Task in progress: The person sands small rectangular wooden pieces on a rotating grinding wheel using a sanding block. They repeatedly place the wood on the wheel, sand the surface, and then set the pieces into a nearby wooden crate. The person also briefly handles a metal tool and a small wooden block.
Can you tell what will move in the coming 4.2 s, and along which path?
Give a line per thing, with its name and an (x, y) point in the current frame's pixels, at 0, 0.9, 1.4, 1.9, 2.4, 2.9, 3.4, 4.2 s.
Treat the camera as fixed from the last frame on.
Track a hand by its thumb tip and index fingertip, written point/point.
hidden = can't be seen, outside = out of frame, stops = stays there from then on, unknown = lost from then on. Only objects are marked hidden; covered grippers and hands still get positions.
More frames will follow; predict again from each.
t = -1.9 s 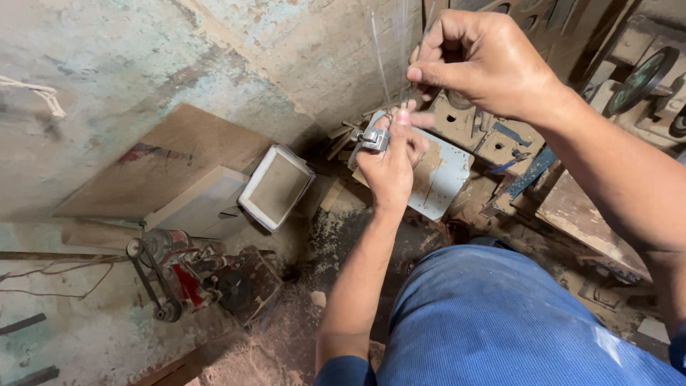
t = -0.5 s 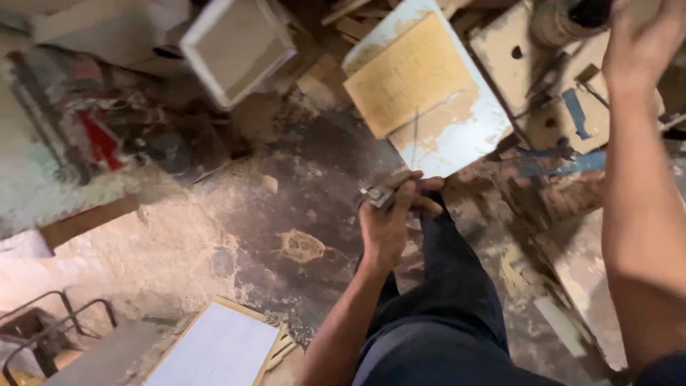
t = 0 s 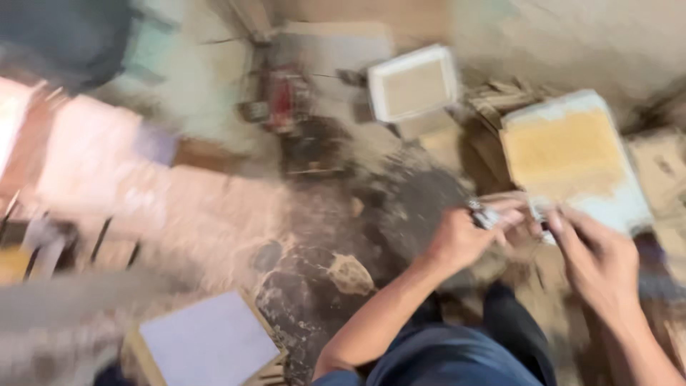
small metal blade clamp with stem: (483, 216) (459, 241) (471, 252) outside outside outside outside outside
thin wire saw blade: (582, 180) (509, 248) (635, 306) outside outside outside outside outside
left hand: (514, 219)/(519, 207) (500, 259)/(515, 247) (476, 262)/(484, 260) (673, 382)/(684, 385) outside outside outside outside
right hand: (556, 222)/(555, 209) (530, 257)/(513, 245) (585, 354)/(580, 352) outside outside outside outside outside

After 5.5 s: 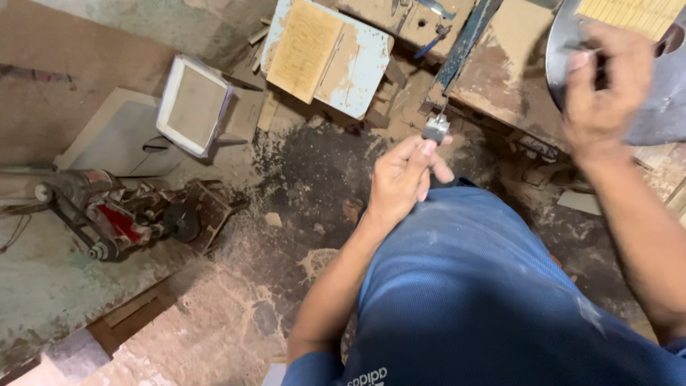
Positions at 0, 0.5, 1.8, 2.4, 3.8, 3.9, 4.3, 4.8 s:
small metal blade clamp with stem: (435, 130) (393, 153) (383, 162) (368, 169) (340, 239) (334, 252) (274, 192) (229, 315)
thin wire saw blade: (459, 70) (418, 97) (406, 94) (342, 83) (304, 137) (287, 183) hidden hidden
L-shaped metal hex key: (587, 54) (463, 183) outside (412, 164) (399, 265) (409, 279) (319, 189) hidden
left hand: (427, 144)/(447, 141) (387, 170)/(386, 156) (379, 174)/(391, 171) (359, 181)/(388, 187) (365, 284)/(398, 204) (369, 296)/(391, 226) (285, 190)/(283, 176) (232, 316)/(225, 311)
right hand: (581, 61)/(584, 46) (448, 185)/(453, 188) outside (429, 157)/(420, 151) (409, 299)/(410, 278) (421, 309)/(411, 290) (330, 200)/(343, 205) (293, 110)/(293, 110)

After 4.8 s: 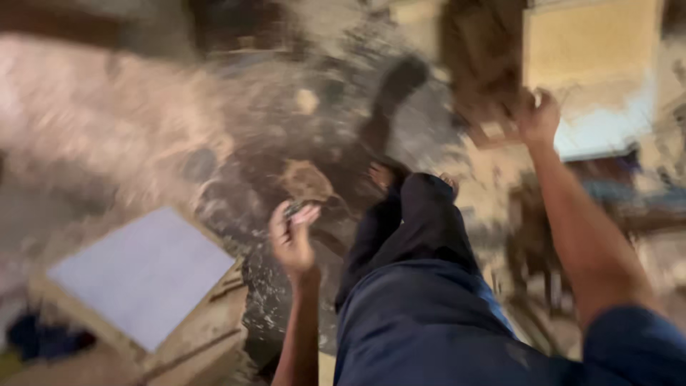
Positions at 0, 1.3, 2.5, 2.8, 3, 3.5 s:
small metal blade clamp with stem: (293, 211) outside outside outside outside hidden
left hand: (297, 218)/(290, 202) outside outside outside unknown
right hand: (532, 87)/(528, 85) outside outside outside outside unknown

